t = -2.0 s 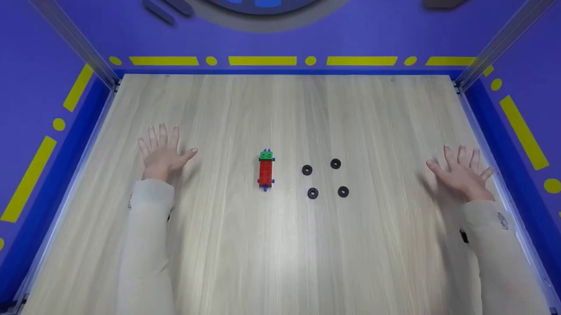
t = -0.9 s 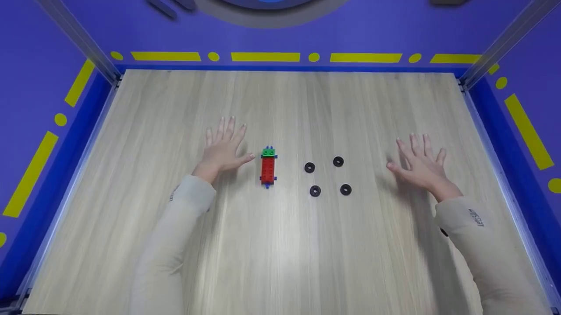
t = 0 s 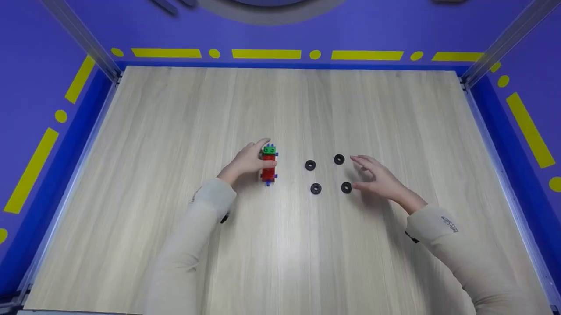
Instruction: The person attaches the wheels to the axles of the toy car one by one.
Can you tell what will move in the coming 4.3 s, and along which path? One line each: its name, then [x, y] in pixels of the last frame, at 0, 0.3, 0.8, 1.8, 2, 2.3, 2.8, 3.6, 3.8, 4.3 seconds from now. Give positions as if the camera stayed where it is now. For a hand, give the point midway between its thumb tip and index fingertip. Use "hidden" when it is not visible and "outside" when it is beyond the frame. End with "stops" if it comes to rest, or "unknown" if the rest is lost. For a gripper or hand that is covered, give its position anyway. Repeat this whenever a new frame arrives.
red, green and blue toy car: [269, 164] [269, 164] [270, 164] [269, 164] [268, 164] [265, 163] [258, 165] [271, 165] [277, 166] [287, 169]
black toy wheel: [346, 187] [346, 187] [346, 187] [346, 188] [346, 187] [346, 187] [347, 187] [349, 181] [349, 178] [339, 177]
left hand: [276, 153] [279, 156] [279, 159] [276, 159] [274, 159] [269, 159] [261, 160] [271, 162] [277, 164] [287, 167]
right hand: [354, 174] [348, 182] [346, 189] [346, 191] [346, 191] [346, 191] [346, 191] [349, 185] [349, 182] [340, 181]

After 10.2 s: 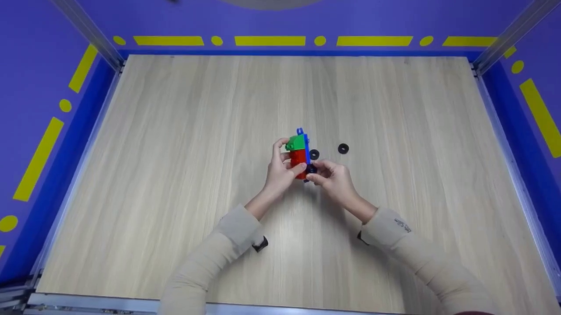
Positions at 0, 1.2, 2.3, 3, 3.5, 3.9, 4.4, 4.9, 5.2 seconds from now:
red, green and blue toy car: [300, 157] [283, 156] [287, 158] [290, 162] [293, 165] [297, 167] stops
black toy wheel: [311, 170] [294, 168] [295, 171] [296, 177] [300, 180] [302, 182] [304, 184] stops
black toy wheel: [319, 179] [319, 179] [320, 176] [322, 157] [320, 153] [314, 152] [311, 155] stops
left hand: [300, 155] [284, 154] [287, 155] [292, 156] [297, 158] [301, 160] [304, 161] stops
right hand: [311, 174] [319, 181] [320, 180] [323, 162] [320, 158] [315, 156] [311, 158] stops

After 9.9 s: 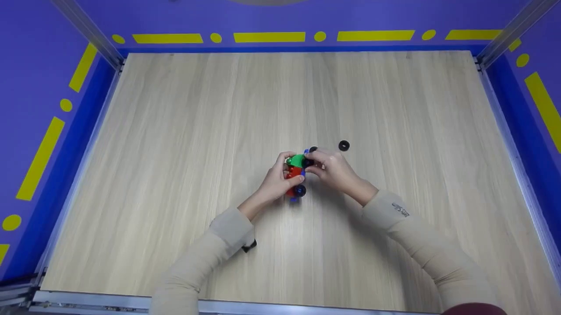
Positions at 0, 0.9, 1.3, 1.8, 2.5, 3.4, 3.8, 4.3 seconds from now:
black toy wheel: [300, 191] [299, 192] [295, 191] [287, 194] hidden hidden hidden hidden
black toy wheel: [308, 163] [308, 164] [304, 164] [305, 172] [306, 184] hidden hidden hidden
left hand: [303, 168] [304, 170] [298, 168] [296, 174] [300, 180] [287, 169] [290, 166] [290, 163]
right hand: [307, 167] [308, 170] [308, 169] [309, 168] [306, 178] [317, 176] [312, 180] [305, 186]

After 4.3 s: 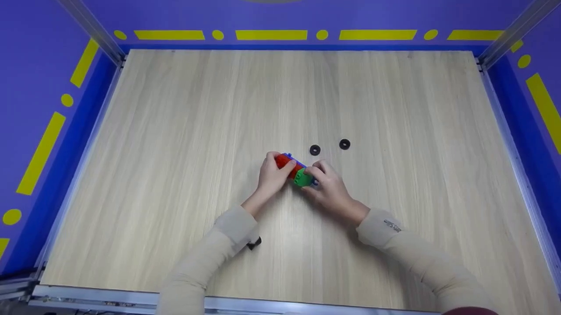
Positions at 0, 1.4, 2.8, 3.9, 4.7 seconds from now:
right hand: [305, 184] [333, 154] [345, 148] [346, 149] [336, 148]

